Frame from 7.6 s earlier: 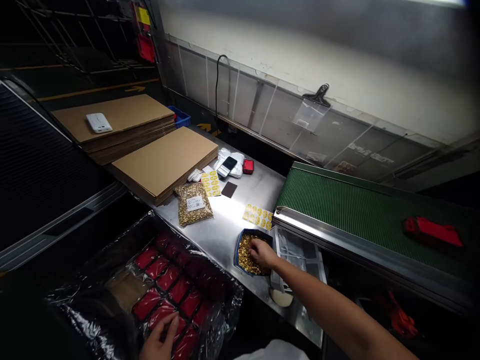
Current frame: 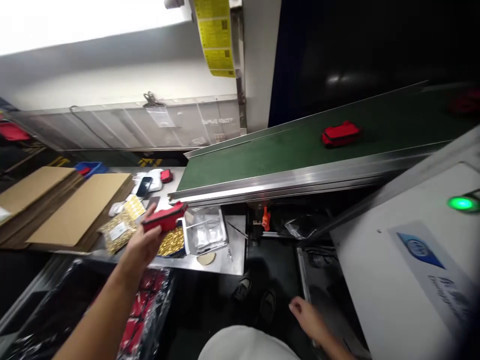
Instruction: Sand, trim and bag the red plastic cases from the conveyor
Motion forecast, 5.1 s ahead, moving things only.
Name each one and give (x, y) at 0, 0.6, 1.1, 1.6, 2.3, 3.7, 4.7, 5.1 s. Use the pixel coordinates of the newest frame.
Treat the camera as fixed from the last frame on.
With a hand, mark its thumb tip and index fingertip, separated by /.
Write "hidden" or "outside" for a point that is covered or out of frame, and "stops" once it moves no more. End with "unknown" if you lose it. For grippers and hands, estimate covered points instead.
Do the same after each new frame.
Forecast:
red and black plastic case: (164, 218) (90, 330) (69, 319) (58, 334) (78, 315) (104, 288) (97, 288) (96, 289)
round beige sanding pad: (206, 258) (168, 264) (99, 280) outside (36, 297) (68, 283) (41, 289) (16, 293)
left hand: (163, 224)/(159, 206) (73, 352)/(75, 307) (31, 327)/(77, 294) (31, 326)/(85, 278) (71, 293)/(100, 280) (96, 269)/(118, 261) (90, 267)/(110, 258) (90, 268)/(106, 262)
right hand: (291, 304)/(291, 312) (202, 260)/(214, 254) (175, 263)/(185, 266) (94, 306)/(94, 291) (120, 321)/(106, 298) (118, 293)/(112, 280) (102, 292)/(92, 279) (97, 294)/(90, 282)

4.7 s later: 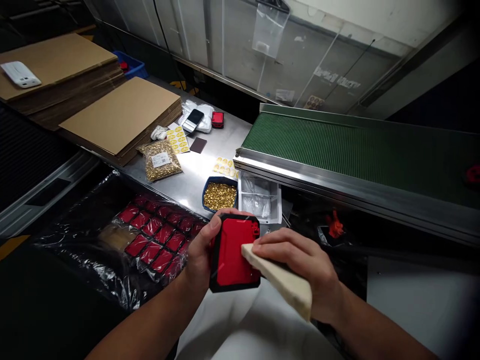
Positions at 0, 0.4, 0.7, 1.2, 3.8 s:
red and black plastic case: (235, 253) (231, 252) (233, 250) (236, 246) (199, 247)
round beige sanding pad: (279, 278) (273, 275) (270, 269) (295, 227) hidden
right hand: (266, 272)/(257, 251) (260, 271)/(250, 253) (257, 269)/(248, 249) (281, 231)/(281, 224) (218, 244)/(217, 232)

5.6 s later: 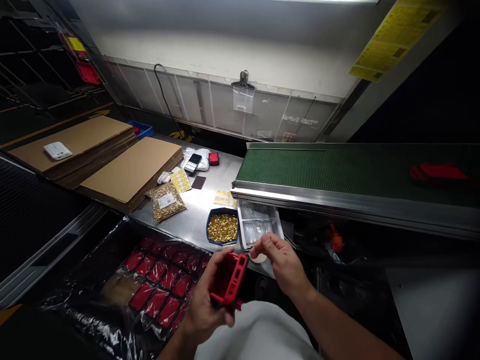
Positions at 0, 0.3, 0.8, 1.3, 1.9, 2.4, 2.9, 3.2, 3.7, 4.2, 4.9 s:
red and black plastic case: hidden (222, 278) (229, 286) (231, 278) (234, 290) (237, 300) (240, 298) (241, 301) (239, 309) stops
small metal nail clipper: hidden (281, 259) (279, 258) (285, 270) (281, 245) (271, 259) (272, 259) (278, 259) (274, 273) (273, 273) (272, 279)
right hand: (266, 234)/(259, 247) (285, 249)/(289, 253) (279, 262)/(281, 261) (284, 272)/(285, 274) (284, 251)/(280, 242) (279, 268)/(274, 256) (278, 271)/(274, 260) (287, 267)/(281, 256) (283, 289)/(275, 267) (284, 283)/(278, 268) (280, 287)/(274, 272)

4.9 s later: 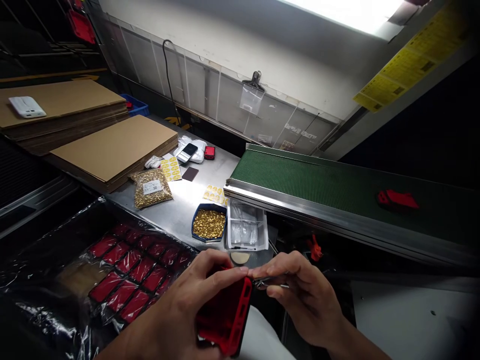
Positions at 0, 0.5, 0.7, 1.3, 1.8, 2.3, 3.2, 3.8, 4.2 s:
red and black plastic case: (227, 314) (210, 299) (206, 306) (205, 321) (213, 320) (214, 323) (225, 327) (235, 296) (244, 289)
small metal nail clipper: (269, 282) (264, 263) (262, 264) (269, 273) (218, 289) (210, 292) (217, 290) (246, 258) (252, 245)
left hand: (219, 346)/(246, 273) (225, 307)/(219, 266) (204, 281)/(207, 272) (201, 278)/(212, 285) (190, 272)/(217, 272) (192, 268)/(220, 269) (207, 264)/(225, 280) (206, 262)/(216, 255) (227, 286)/(234, 265)
right hand: (272, 291)/(269, 275) (262, 267)/(264, 262) (261, 267)/(262, 265) (267, 275)/(268, 275) (221, 297)/(217, 292) (212, 301)/(208, 302) (226, 292)/(215, 284) (252, 265)/(244, 268) (259, 239)/(247, 254)

